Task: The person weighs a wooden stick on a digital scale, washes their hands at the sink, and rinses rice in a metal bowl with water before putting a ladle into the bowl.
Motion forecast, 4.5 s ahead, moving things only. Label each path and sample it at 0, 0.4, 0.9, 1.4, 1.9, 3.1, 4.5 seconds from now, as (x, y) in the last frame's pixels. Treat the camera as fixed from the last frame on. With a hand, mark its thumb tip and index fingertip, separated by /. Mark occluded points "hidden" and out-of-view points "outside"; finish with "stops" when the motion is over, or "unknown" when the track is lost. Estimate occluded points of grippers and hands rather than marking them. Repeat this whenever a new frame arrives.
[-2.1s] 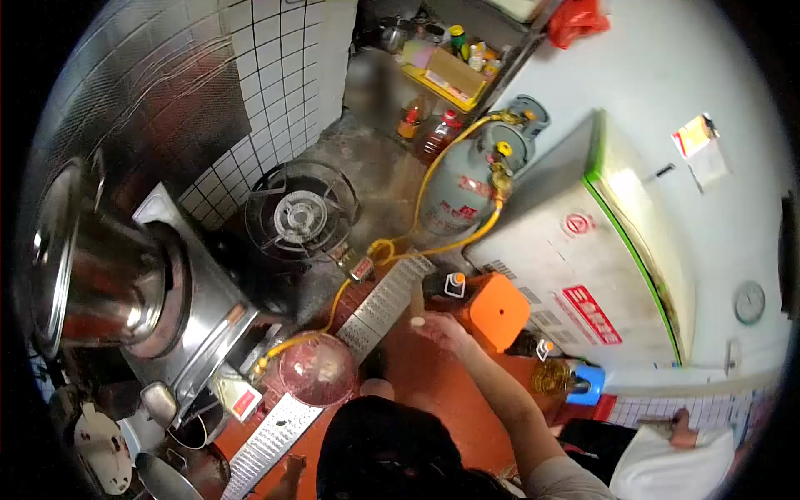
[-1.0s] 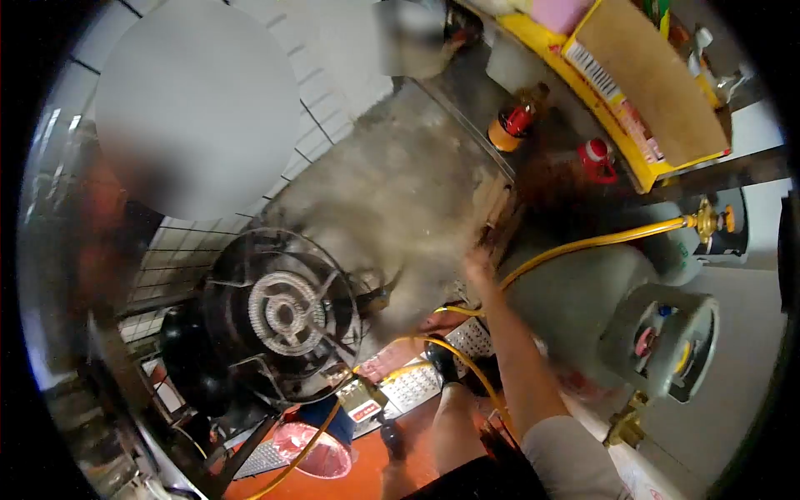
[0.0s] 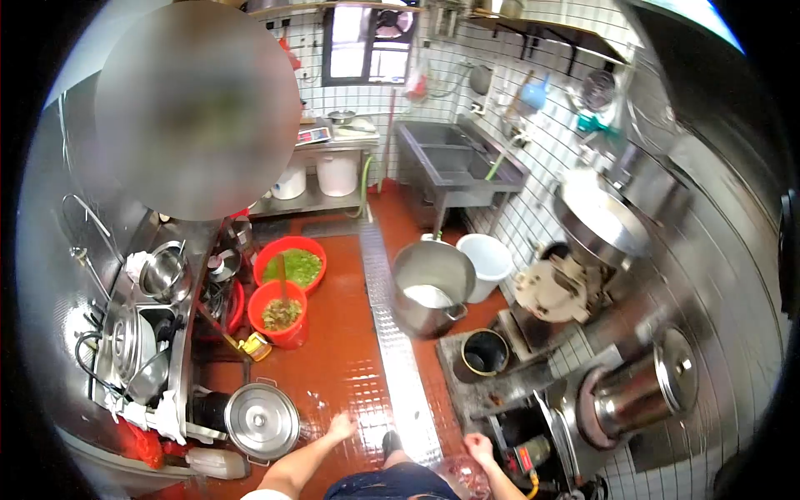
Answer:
thick brown stick-like root: (308, 121) (308, 121) (308, 121) (308, 121) (297, 133) (432, 140) (439, 128)
left hand: (360, 424)/(355, 420) (335, 303)/(331, 303) (321, 200)/(320, 202) (324, 127)/(321, 131) (297, 125)/(286, 128) (433, 145)/(430, 145) (460, 122)/(462, 128)
right hand: (466, 439)/(466, 438) (438, 359)/(440, 364) (388, 215)/(388, 219) (393, 174)/(393, 177) (404, 154)/(404, 156) (441, 132)/(442, 134) (459, 120)/(459, 127)

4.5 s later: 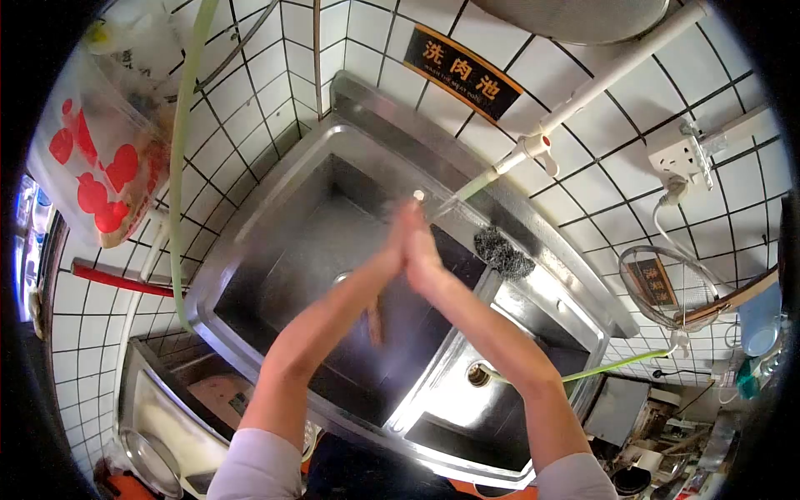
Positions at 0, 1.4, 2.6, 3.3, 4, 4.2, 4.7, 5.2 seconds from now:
thick brown stick-like root: (374, 317) (371, 343) (305, 393) (352, 328) (374, 266) (375, 263) (378, 258) (371, 284)
metal bowl of rice: (152, 462) (152, 462) (152, 464) (173, 447) (279, 355) (300, 332) (324, 315) (309, 317)
left hand: (436, 217)/(436, 215) (384, 353)/(384, 351) (179, 485)/(178, 481) (196, 490)/(187, 482) (268, 411)/(259, 392) (281, 382)/(276, 367) (302, 358)/(299, 346) (287, 361)/(281, 350)
right hand: (418, 200)/(412, 202) (411, 338)/(409, 319) (334, 393)/(334, 379) (360, 339)/(371, 331) (380, 280)/(389, 276) (365, 270)/(363, 273) (380, 268)/(385, 275) (370, 275)/(362, 283)

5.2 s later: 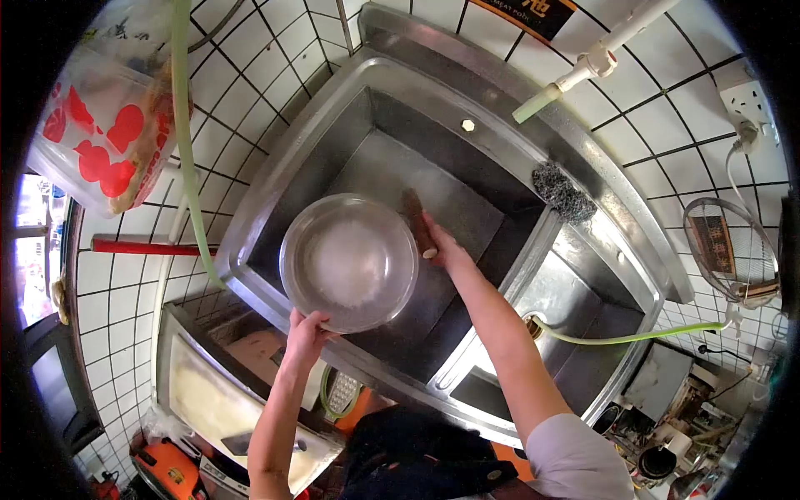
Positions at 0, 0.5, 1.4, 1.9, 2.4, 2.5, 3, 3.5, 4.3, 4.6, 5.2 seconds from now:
thick brown stick-like root: (419, 224) (420, 237) (412, 278) (414, 243) (405, 225) (404, 222) (411, 243) (411, 253) (407, 258) (411, 232) (440, 220)
metal bowl of rice: (349, 262) (343, 267) (334, 275) (335, 282) (343, 302) (342, 304) (337, 291) (336, 289) (343, 287) (352, 304) (362, 276)
left hand: (324, 312)/(319, 301) (318, 314)/(314, 299) (310, 317)/(307, 299) (309, 325)/(305, 308) (312, 342)/(307, 322) (312, 343)/(307, 324) (307, 331)/(303, 312) (303, 326)/(297, 304) (306, 321)/(299, 296) (312, 336)/(306, 312) (327, 312)/(319, 282)
right hand: (418, 215)/(409, 224) (407, 222)/(408, 226) (384, 222)/(385, 222) (410, 226)/(402, 228) (406, 214)/(398, 223) (404, 216)/(393, 227) (400, 235)/(396, 235) (398, 236)/(400, 231) (402, 240)/(401, 235) (404, 237)/(400, 233) (430, 232)/(440, 226)

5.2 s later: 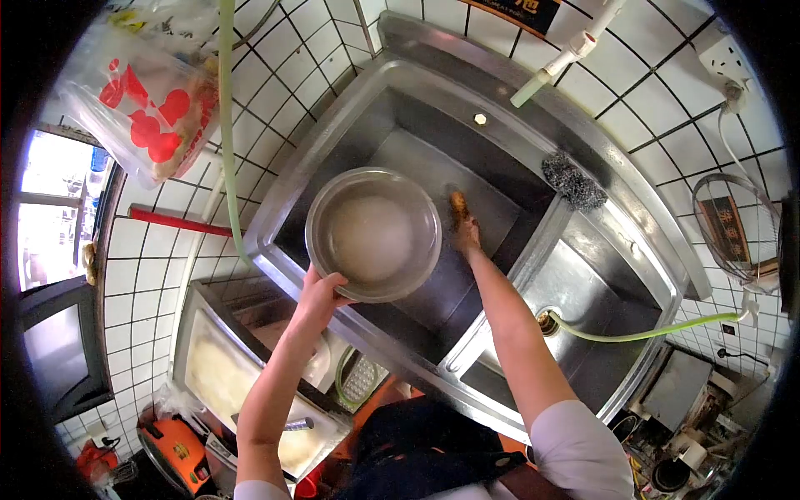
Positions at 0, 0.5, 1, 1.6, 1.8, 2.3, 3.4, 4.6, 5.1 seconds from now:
thick brown stick-like root: (459, 212) (470, 237) (473, 250) (463, 256) (460, 258) (450, 260) (452, 243) stops
metal bowl of rice: (372, 234) (397, 236) (399, 235) (383, 222) (380, 221) (369, 214) (443, 384) stops
left hand: (343, 280)/(338, 254) (360, 287)/(352, 250) (359, 280)/(355, 241) (342, 267)/(338, 223) (339, 264)/(335, 219) (327, 258)/(322, 210) (408, 420)/(407, 402) (488, 120)/(498, 128) (496, 108)/(514, 103)
right hand: (449, 225)/(460, 219) (448, 203)/(441, 204) (452, 210)/(443, 214) (445, 208)/(445, 210) (442, 208)/(436, 208) (436, 205)/(427, 207) (561, 164)/(559, 162) (501, 100)/(487, 105) (507, 116)/(495, 107)

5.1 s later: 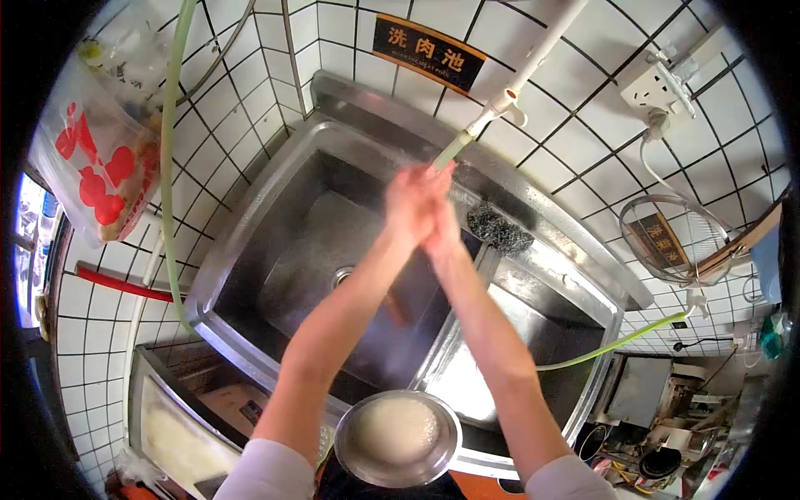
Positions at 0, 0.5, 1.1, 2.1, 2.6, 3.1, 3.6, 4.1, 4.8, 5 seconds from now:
metal bowl of rice: (398, 439) (398, 439) (397, 360) (388, 231) (445, 304) (515, 381) (530, 401) (532, 417) stops
left hand: (418, 172)/(436, 165) (377, 385)/(371, 364) (347, 382)/(350, 376) (355, 264)/(357, 253) (403, 325)/(404, 312) (479, 390)/(473, 378) (500, 409)/(487, 396) (500, 426)/(493, 411) stops
right hand: (430, 178)/(418, 169) (533, 119)/(521, 136) (497, 98)/(509, 94) (505, 109)/(515, 112) (465, 277)/(476, 275) (503, 381)/(513, 363) (500, 420)/(507, 403) (521, 403)/(526, 392) (499, 422)/(498, 414) (524, 407)/(528, 406)

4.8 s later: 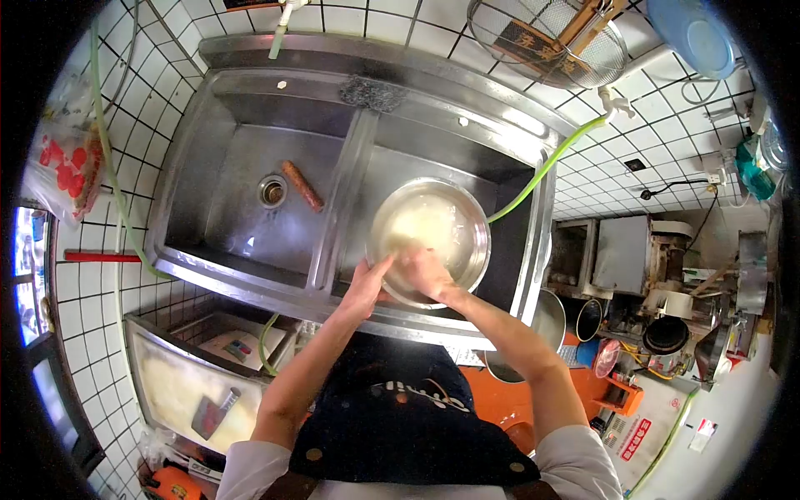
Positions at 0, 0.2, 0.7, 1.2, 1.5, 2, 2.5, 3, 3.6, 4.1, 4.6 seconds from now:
metal bowl of rice: (430, 242) (430, 241) (429, 240) (426, 237) (423, 243) (425, 245) (413, 240) (413, 239) (427, 237) (411, 245) (393, 238)
left hand: (390, 255)/(388, 251) (391, 255)/(389, 250) (388, 251)/(387, 245) (384, 248)/(385, 247) (384, 252)/(381, 253) (385, 259)/(384, 250) (371, 255)/(371, 249) (378, 252)/(377, 248) (386, 254)/(385, 248) (375, 260)/(375, 255) (357, 259)/(361, 254)
right hand: (401, 261)/(400, 253) (422, 239)/(435, 241) (394, 256)/(392, 242) (414, 248)/(419, 232) (396, 271)/(393, 252) (416, 240)/(424, 222) (411, 245)/(401, 228) (390, 267)/(388, 251) (412, 243)/(406, 224) (421, 258)/(397, 239) (378, 247)/(364, 225)

